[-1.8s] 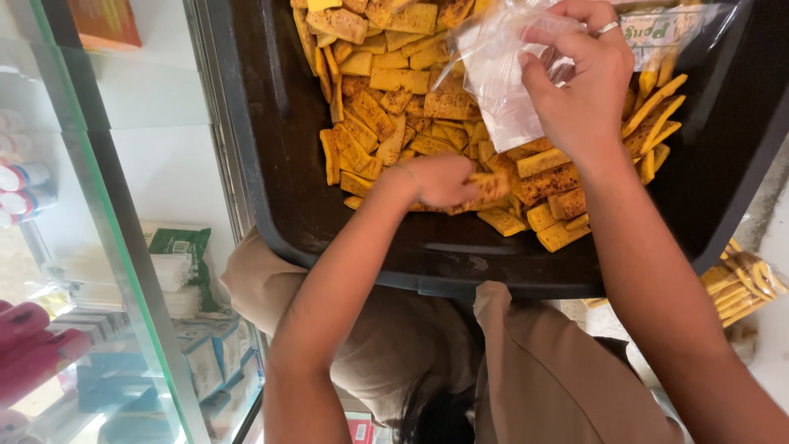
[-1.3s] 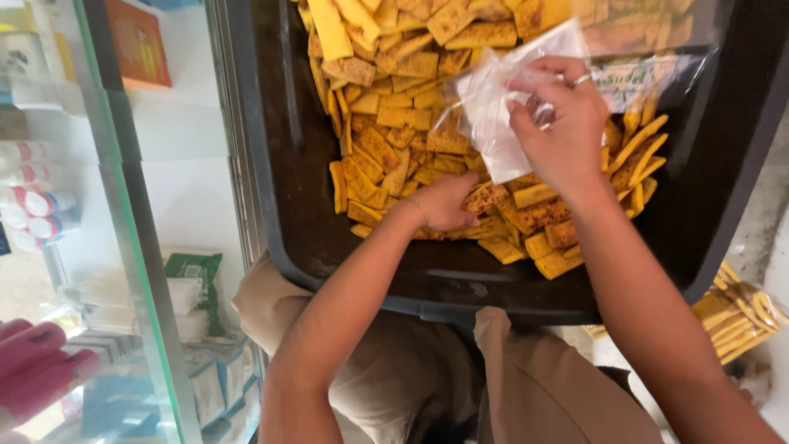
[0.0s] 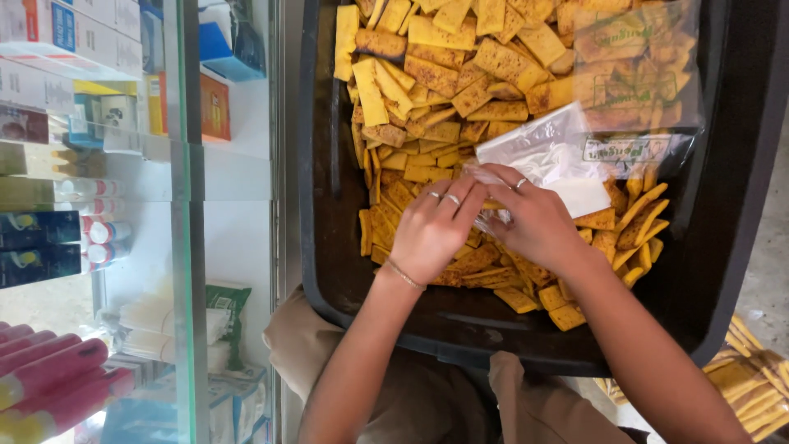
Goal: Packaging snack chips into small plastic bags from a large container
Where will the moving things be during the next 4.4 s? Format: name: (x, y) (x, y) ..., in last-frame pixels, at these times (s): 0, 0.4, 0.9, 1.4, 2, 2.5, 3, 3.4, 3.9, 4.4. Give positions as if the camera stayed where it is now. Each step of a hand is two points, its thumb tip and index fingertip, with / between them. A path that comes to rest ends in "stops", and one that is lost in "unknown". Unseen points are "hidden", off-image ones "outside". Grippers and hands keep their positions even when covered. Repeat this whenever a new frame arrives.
clear plastic bag: (486, 195) (477, 187) (459, 213) (473, 206) (494, 218) (506, 213) (494, 202) (510, 202) (497, 192) (460, 217)
pair of yellow snack chips: hidden hidden (492, 186) (504, 191) (527, 208) (545, 199) (531, 166) (552, 183) (559, 168) (498, 205)
left hand: (477, 193)/(484, 188) (485, 205)/(485, 210) (488, 191)/(485, 190) (485, 206)/(490, 178) (509, 226)/(515, 199) (526, 225)/(509, 189) (503, 215)/(497, 202) (513, 220)/(502, 193) (455, 231)/(468, 219) (438, 169)/(444, 186)
right hand: (490, 223)/(477, 192) (486, 224)/(464, 182) (457, 261)/(439, 253) (543, 153)/(515, 168) (548, 162)/(547, 148) (551, 151)/(542, 153) (502, 191)/(511, 175) (527, 166)/(544, 150) (539, 150)/(550, 138) (490, 198)/(492, 168)

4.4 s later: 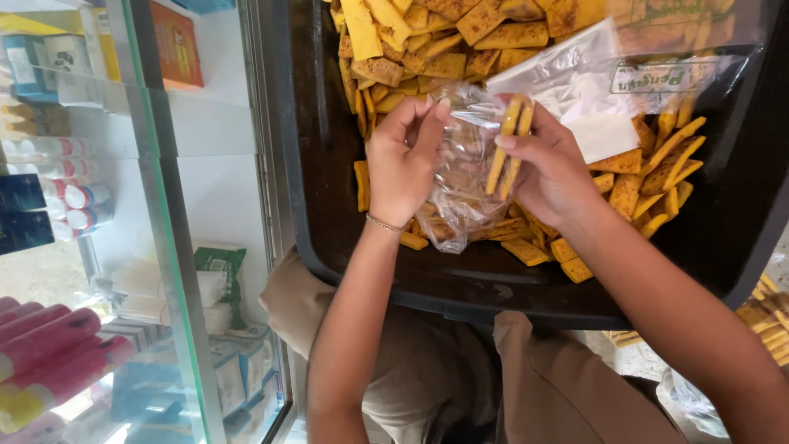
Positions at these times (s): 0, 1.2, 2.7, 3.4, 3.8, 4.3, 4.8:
clear plastic bag: (466, 163) (483, 180) (502, 151) (521, 151) (525, 145) (534, 158) (542, 168)
pair of yellow snack chips: (509, 148) (502, 162) (527, 120) (538, 117) (533, 120) (555, 130) (552, 151)
left hand: (441, 107)/(448, 127) (480, 115)/(480, 117) (505, 165)/(498, 148) (534, 171)/(523, 149) (513, 156)/(505, 127) (532, 173)/(530, 146) (557, 186)/(556, 167)
right hand: (502, 140)/(503, 104) (487, 145)/(494, 124) (514, 116)/(520, 87) (573, 68)/(562, 71) (578, 70)/(582, 72) (593, 58)/(599, 68) (581, 78)/(579, 78)

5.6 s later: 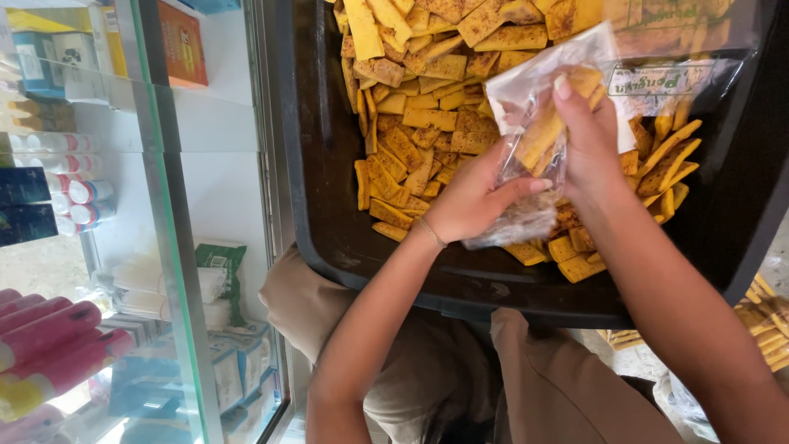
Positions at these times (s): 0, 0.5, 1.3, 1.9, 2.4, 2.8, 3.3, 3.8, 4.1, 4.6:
clear plastic bag: (539, 154) (527, 134) (576, 96) (565, 99) (568, 98) (564, 101) (559, 102) (560, 106) stops
pair of yellow snack chips: (555, 123) (564, 109) (621, 84) (609, 93) stops
left hand: (544, 182)/(540, 135) (477, 142)/(480, 155) (490, 158)/(475, 104) (384, 178)/(390, 174) (391, 150)/(388, 147) (370, 173)/(366, 163) (376, 183)/(372, 172) (381, 179)/(384, 179) (385, 162)/(374, 140) (392, 148)/(389, 125)
right hand: (550, 80)/(547, 96) (576, 60)/(553, 68) (676, 41)/(638, 34) (634, 41)/(624, 46) (639, 42)/(627, 45) (630, 45)/(620, 46) (627, 48)/(617, 49) (630, 48)/(617, 51) (633, 45)/(620, 55) (638, 45)/(623, 50)

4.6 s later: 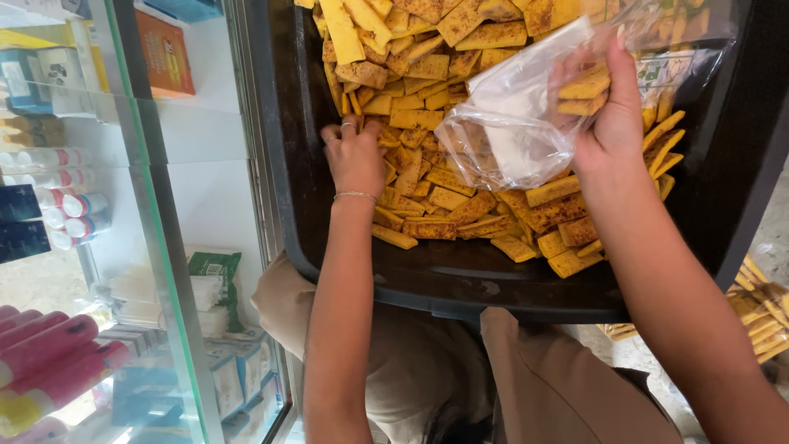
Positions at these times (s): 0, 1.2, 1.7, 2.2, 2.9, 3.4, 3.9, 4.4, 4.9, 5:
clear plastic bag: (542, 106) (543, 101) (556, 103) (561, 107) (531, 123) (544, 126) (532, 126) (532, 130) (517, 151) (526, 146)
pair of yellow snack chips: (584, 92) (584, 91) (601, 87) (597, 94) (590, 89) (602, 75) (570, 100) (578, 98) hidden hidden
pair of yellow snack chips: (353, 113) (401, 117) (442, 188) (500, 158) (502, 150) (541, 138) (536, 106) (538, 104) (550, 108) (543, 113)
left hand: (379, 150)/(375, 128) (377, 133)/(380, 111) (399, 209)/(411, 195) (477, 168)/(487, 165) (467, 180)/(460, 177) (509, 188)/(504, 153) (504, 160)/(498, 132) (493, 193)/(497, 168) (434, 147)/(427, 156) (523, 132)/(473, 164)
right hand: (613, 41)/(600, 45) (609, 39)/(583, 44) (644, 37)/(602, 20) (619, 55)/(582, 39) (615, 73)/(561, 61) (627, 76)/(562, 62) (536, 127)/(508, 79) (560, 101)/(531, 62) (567, 113)/(550, 58) (540, 123)/(529, 75)

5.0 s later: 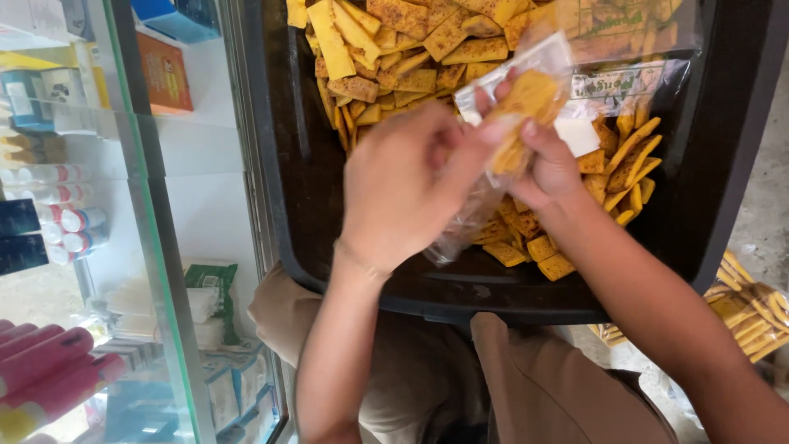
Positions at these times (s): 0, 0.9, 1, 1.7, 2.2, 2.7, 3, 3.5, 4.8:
clear plastic bag: (508, 148) (491, 179) (490, 179) (510, 161) (518, 126) (517, 127) (514, 130) (513, 135) (505, 138)
pair of yellow snack chips: (523, 117) (512, 136) (513, 136) (520, 119) (527, 112) (552, 90) (550, 93) (547, 96) (541, 96)
left hand: (497, 130)/(455, 162) (529, 103)/(469, 119) (520, 96)/(447, 131) (517, 152)/(507, 123) (486, 153)/(496, 114) (359, 112)/(353, 111) (391, 161)/(399, 146) (379, 155)/(385, 152) (378, 173)/(386, 169)
right hand: (520, 126)/(508, 82) (506, 135)/(483, 126) (509, 137)/(482, 94) (540, 119)/(495, 106) (540, 128)/(498, 80) (590, 82)/(544, 54) (587, 84)/(542, 54) (580, 88)/(535, 61) (574, 87)/(531, 62)

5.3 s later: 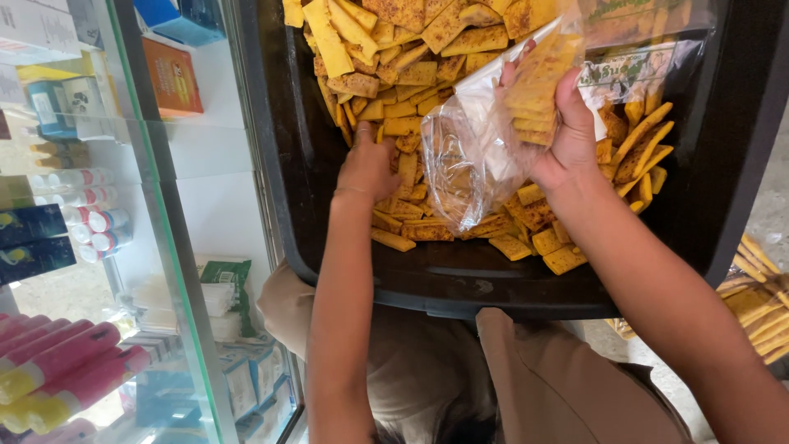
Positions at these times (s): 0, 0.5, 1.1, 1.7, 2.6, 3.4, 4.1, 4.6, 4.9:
clear plastic bag: (503, 130) (498, 132) (497, 129) (498, 127) (499, 114) (488, 125) (497, 127) (484, 131) (483, 139)
pair of yellow snack chips: (542, 86) (536, 89) (535, 87) (536, 86) (538, 88) (524, 98) (530, 93) (510, 101) (508, 104)
pair of speckled yellow snack chips: hidden (393, 156) (396, 163) (392, 150) (446, 172) (459, 162) (469, 154) (462, 165) (460, 164)
left hand: (399, 178)/(390, 149) (387, 170)/(392, 129) (382, 172)/(396, 150) (374, 160)/(383, 127) (427, 191)/(413, 173) (452, 190)/(434, 183) (454, 198)/(448, 179) (459, 212)/(443, 180) (445, 197)/(430, 188)
right hand: (573, 76)/(531, 56) (566, 78)/(530, 54) (567, 77)/(525, 52) (570, 74)/(528, 53) (556, 88)/(520, 69) (508, 121)/(491, 101) (518, 105)/(490, 76) (496, 117)/(475, 97) (488, 144)/(467, 104)

